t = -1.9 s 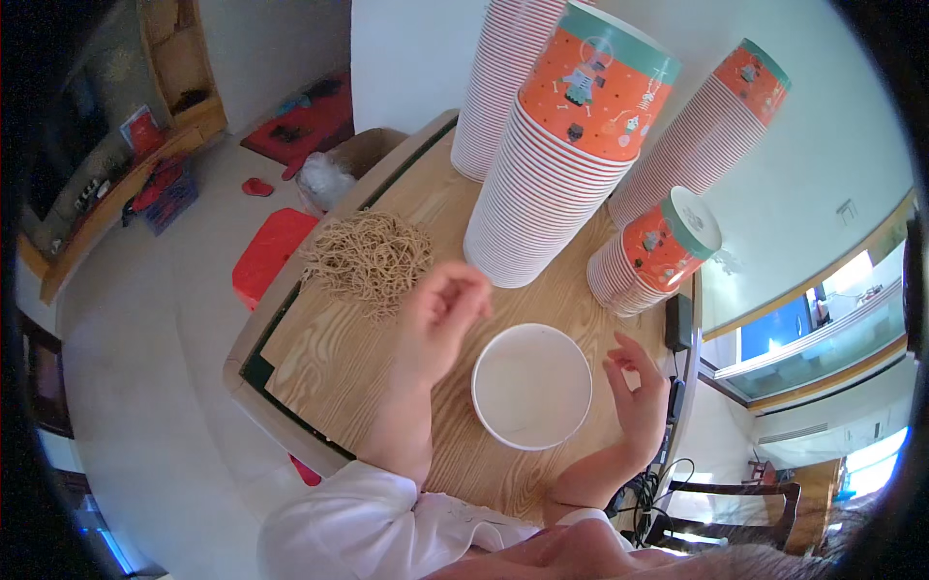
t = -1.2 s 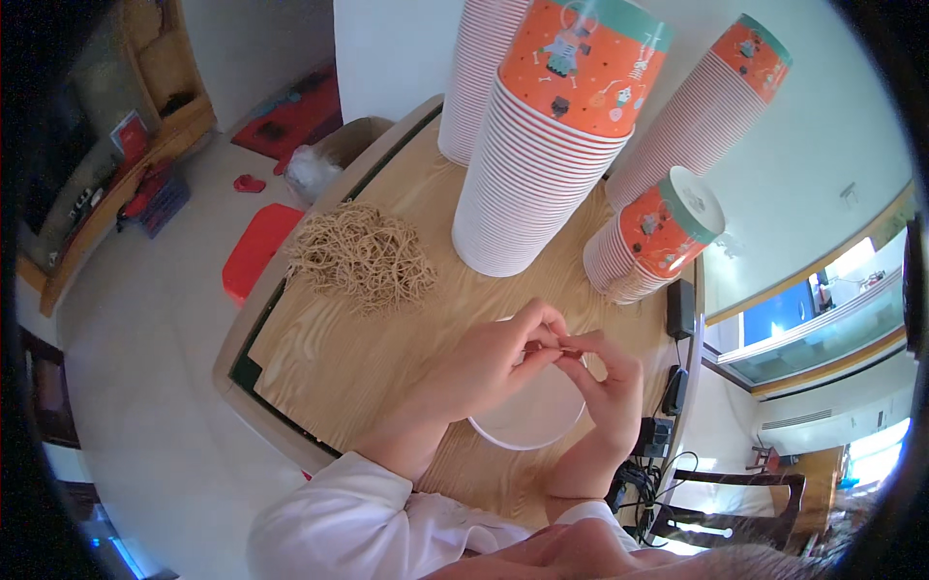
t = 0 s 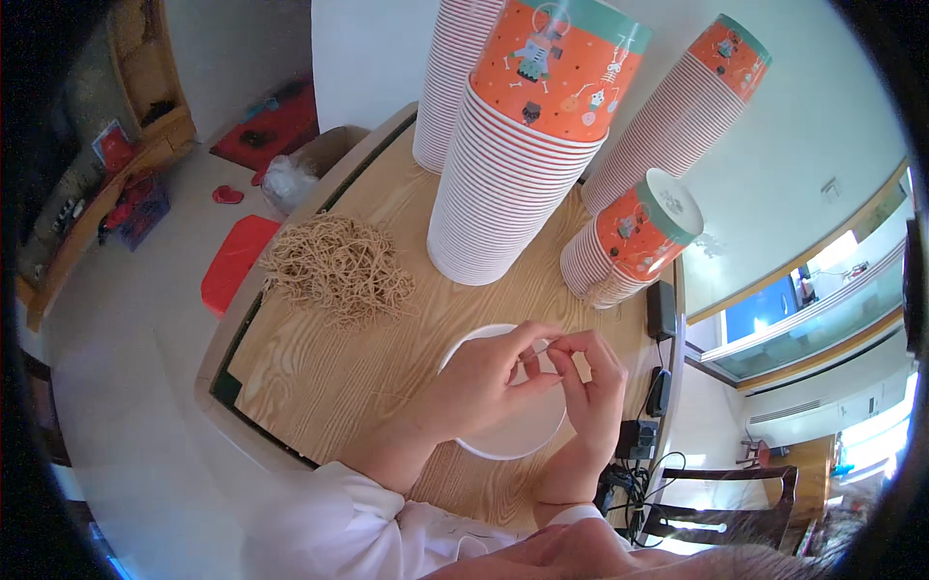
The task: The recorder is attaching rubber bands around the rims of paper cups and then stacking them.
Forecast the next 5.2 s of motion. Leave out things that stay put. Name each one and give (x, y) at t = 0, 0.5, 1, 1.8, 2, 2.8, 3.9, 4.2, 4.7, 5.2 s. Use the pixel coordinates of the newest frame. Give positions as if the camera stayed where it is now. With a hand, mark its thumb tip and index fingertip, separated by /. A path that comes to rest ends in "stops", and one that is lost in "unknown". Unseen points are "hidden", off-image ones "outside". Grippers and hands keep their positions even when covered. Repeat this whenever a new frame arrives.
orange paper cup with white interior: (508, 406) (508, 406) (508, 406) (508, 406) (508, 406) (508, 406) (511, 396) (474, 358) stops
piece of tan twine: (540, 352) (549, 351) (547, 354) (552, 344) (551, 345) (549, 343) (535, 329) (529, 332) (538, 331) (547, 329)
left hand: (553, 385)/(554, 339) (544, 371)/(541, 350) (539, 360)/(537, 352) (542, 354)/(536, 348) (543, 351)/(539, 346) (546, 353)/(543, 342) (525, 340)/(519, 334) (521, 335)/(519, 327) (530, 332)/(524, 324) (531, 338)/(535, 325)
right hand: (552, 353)/(559, 348) (553, 357)/(562, 353) (576, 347)/(569, 351) (561, 352)/(563, 352) (558, 352)/(564, 349) (557, 349)/(557, 351) (542, 352)/(545, 330) (543, 337)/(544, 319) (548, 344)/(552, 314) (552, 348)/(556, 314)

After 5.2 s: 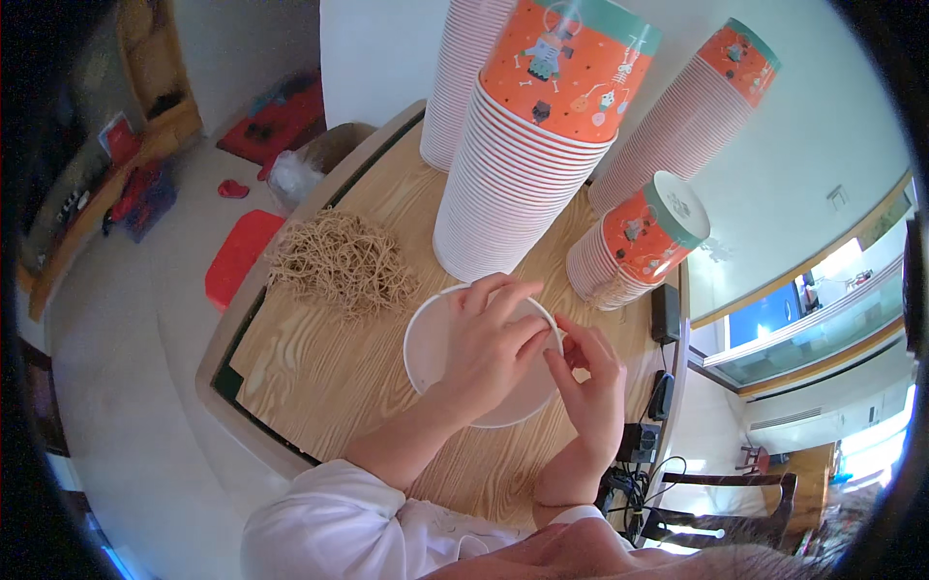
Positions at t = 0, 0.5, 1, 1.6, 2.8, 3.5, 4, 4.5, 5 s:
orange paper cup with white interior: (483, 357) (496, 354) (509, 400) (508, 437) (505, 430) (507, 431) (509, 431) (514, 429) (517, 430)
piece of tan twine: (552, 332) (560, 330) (531, 332) (530, 364) (531, 358) stops
left hand: (535, 341)/(540, 328) (539, 342)/(542, 330) (515, 350)/(513, 342) (526, 354)/(532, 345) (517, 364)/(529, 357) (526, 365)/(530, 367) (512, 342)/(535, 341) (526, 349)/(532, 350) (527, 350)/(530, 347)
right hand: (556, 351)/(561, 317) (560, 339)/(559, 322) (557, 334)/(556, 331) (543, 337)/(540, 337) (543, 342)/(545, 341) (544, 345)/(547, 343) (545, 348)/(548, 344) (536, 349)/(539, 340) (540, 351)/(537, 336)

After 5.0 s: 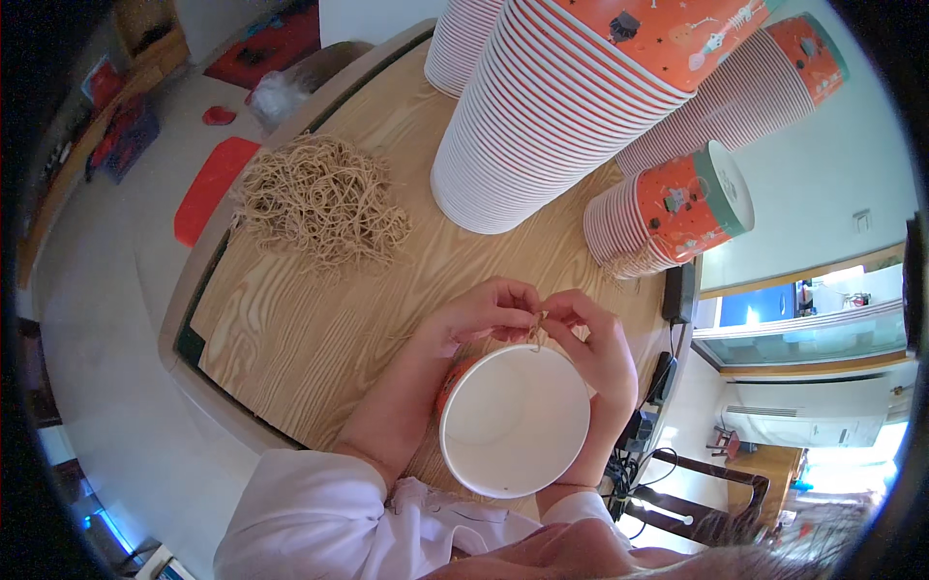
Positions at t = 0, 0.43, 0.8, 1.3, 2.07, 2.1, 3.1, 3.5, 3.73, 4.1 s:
piece of tan twine: (540, 329) (526, 317) (533, 317) (541, 328) (556, 323) (555, 323) (546, 328) (545, 330) (546, 328) (550, 313)
left hand: (533, 322)/(537, 319) (528, 300)/(530, 299) (518, 288)/(521, 282) (533, 328)/(537, 319) (532, 312)/(533, 303) (535, 311)/(536, 301) (536, 311)/(551, 304) (536, 316)/(543, 312) (539, 312)/(544, 310) (539, 304)/(544, 301)
right hand: (549, 326)/(548, 308) (546, 343)/(534, 335) (557, 341)/(547, 342) (552, 337)/(545, 337) (556, 316)/(554, 304) (554, 313)/(553, 299) (545, 325)/(544, 322) (543, 326)/(542, 320) (545, 326)/(543, 320) (553, 323)/(554, 316)

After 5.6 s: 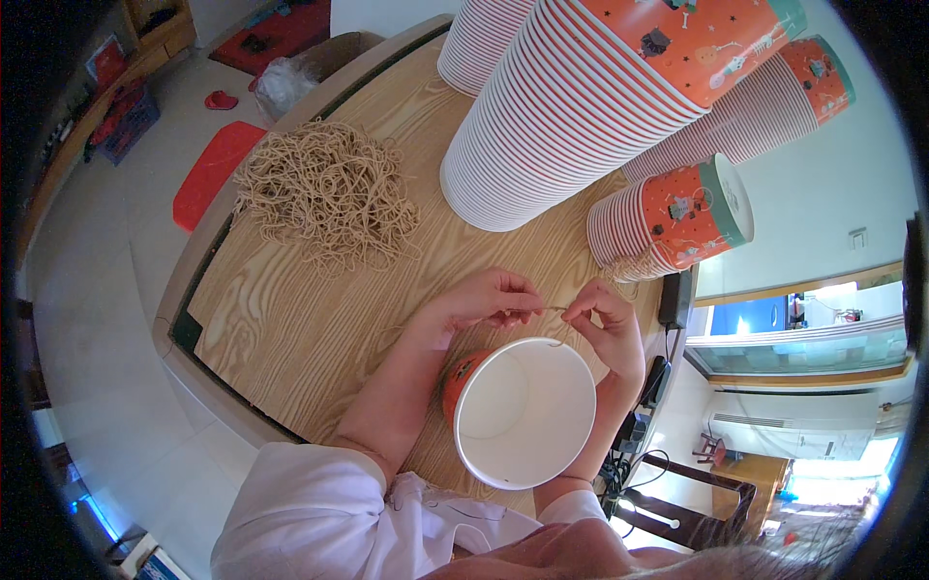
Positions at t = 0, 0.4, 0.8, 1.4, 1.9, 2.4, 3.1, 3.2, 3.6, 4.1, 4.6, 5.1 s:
orange paper cup with white interior: (523, 412) (523, 412) (523, 412) (522, 414) (521, 413) (521, 413) (511, 433) (511, 433) (513, 426) (508, 437) (510, 432) (515, 426)
piece of tan twine: (556, 310) (555, 306) (553, 313) (552, 309) (552, 320) (550, 318) (542, 341) (542, 342) (539, 348) (541, 354) (542, 341) (538, 331)
left hand: (538, 300)/(538, 313) (542, 299)/(541, 307) (544, 300)/(548, 300) (544, 306)/(548, 304) (544, 303)/(546, 303) (545, 302)/(545, 302) (534, 308)/(535, 306) (534, 311)/(535, 306) (528, 356)/(542, 343) (531, 351)/(537, 346) (535, 334)/(539, 329) (533, 322)/(541, 315)
right hand: (566, 319)/(567, 315) (564, 318)/(563, 315) (548, 309)/(550, 289) (550, 322)/(554, 306) (548, 314)/(552, 303) (549, 340)/(552, 335) (547, 365)/(545, 356) (548, 365)/(547, 357) (546, 355)/(544, 347) (548, 376)/(543, 365) (549, 369)/(545, 359) (542, 378)/(539, 350)

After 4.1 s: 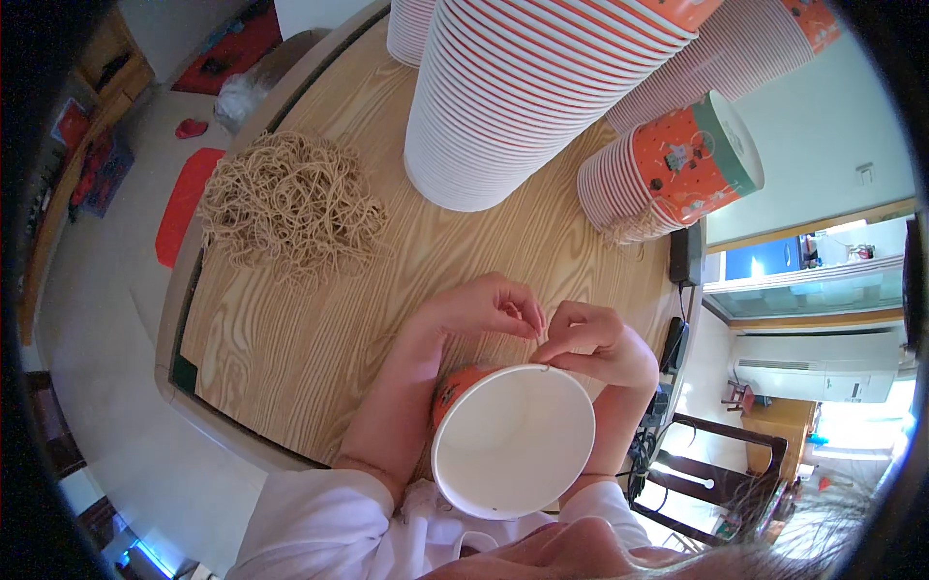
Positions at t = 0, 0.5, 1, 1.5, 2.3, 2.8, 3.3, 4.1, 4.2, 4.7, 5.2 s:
orange paper cup with white interior: (512, 438) (513, 434) (513, 432) (552, 320) (506, 370) (520, 357) stops
piece of tan twine: (541, 341) (540, 327) (536, 314) (480, 251) (466, 426) (544, 341) (561, 349) (555, 322) (555, 333) stops
left hand: (531, 336)/(538, 330) (533, 318)/(537, 312) (529, 306)/(537, 296) (458, 244)/(492, 205) (449, 411)/(449, 394) (543, 339)/(532, 334) (526, 332)/(510, 326) (532, 330)/(531, 298) (564, 356)/(568, 317) (549, 342)/(547, 330) (551, 339)/(545, 328)
right hand: (550, 366)/(541, 357) (550, 359)/(544, 349) (542, 372)/(534, 342) (618, 325)/(629, 297) (550, 305)/(549, 274) (565, 359)/(592, 317) (591, 337)/(596, 322) (588, 327)/(591, 316) (580, 333)/(585, 324) (581, 326)/(580, 327) (564, 336)/(570, 332)

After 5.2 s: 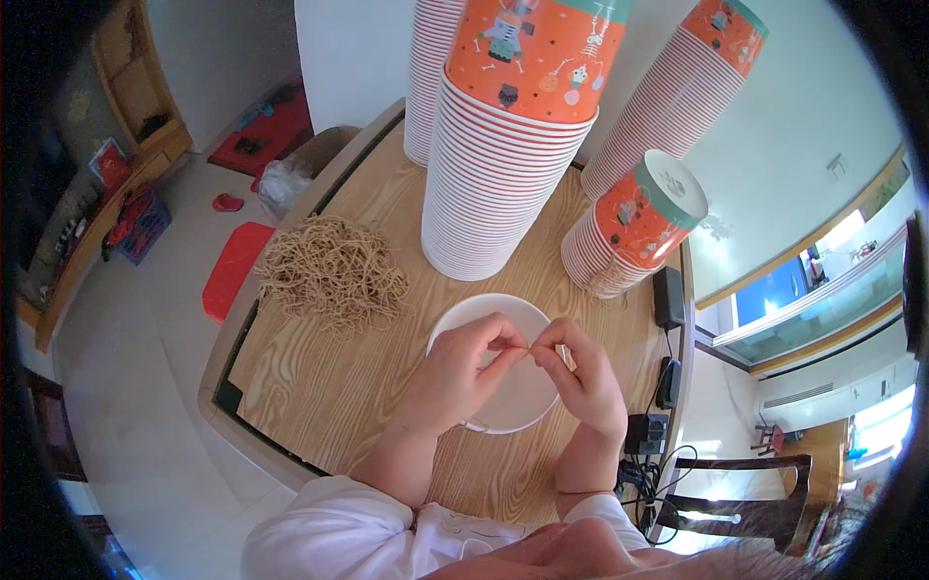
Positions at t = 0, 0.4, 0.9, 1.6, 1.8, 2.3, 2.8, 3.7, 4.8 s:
piece of tan twine: (528, 349) (532, 348) (524, 349) (534, 344) (534, 341) (527, 343) (532, 342) (533, 346) (498, 332)
left hand: (520, 350)/(516, 343) (523, 357)/(519, 350) (523, 355)/(517, 352) (525, 346)/(521, 342) (524, 346)/(521, 345) (524, 351)/(518, 344) (522, 341)/(521, 336) (529, 353)/(523, 349) (505, 335)/(498, 330)
right hand: (533, 351)/(538, 349) (535, 357)/(543, 350) (541, 344)/(542, 351) (544, 350)/(547, 345) (542, 350)/(547, 343) (543, 344)/(545, 346) (542, 348)/(545, 344) (540, 342)/(540, 351) (543, 339)/(544, 325)

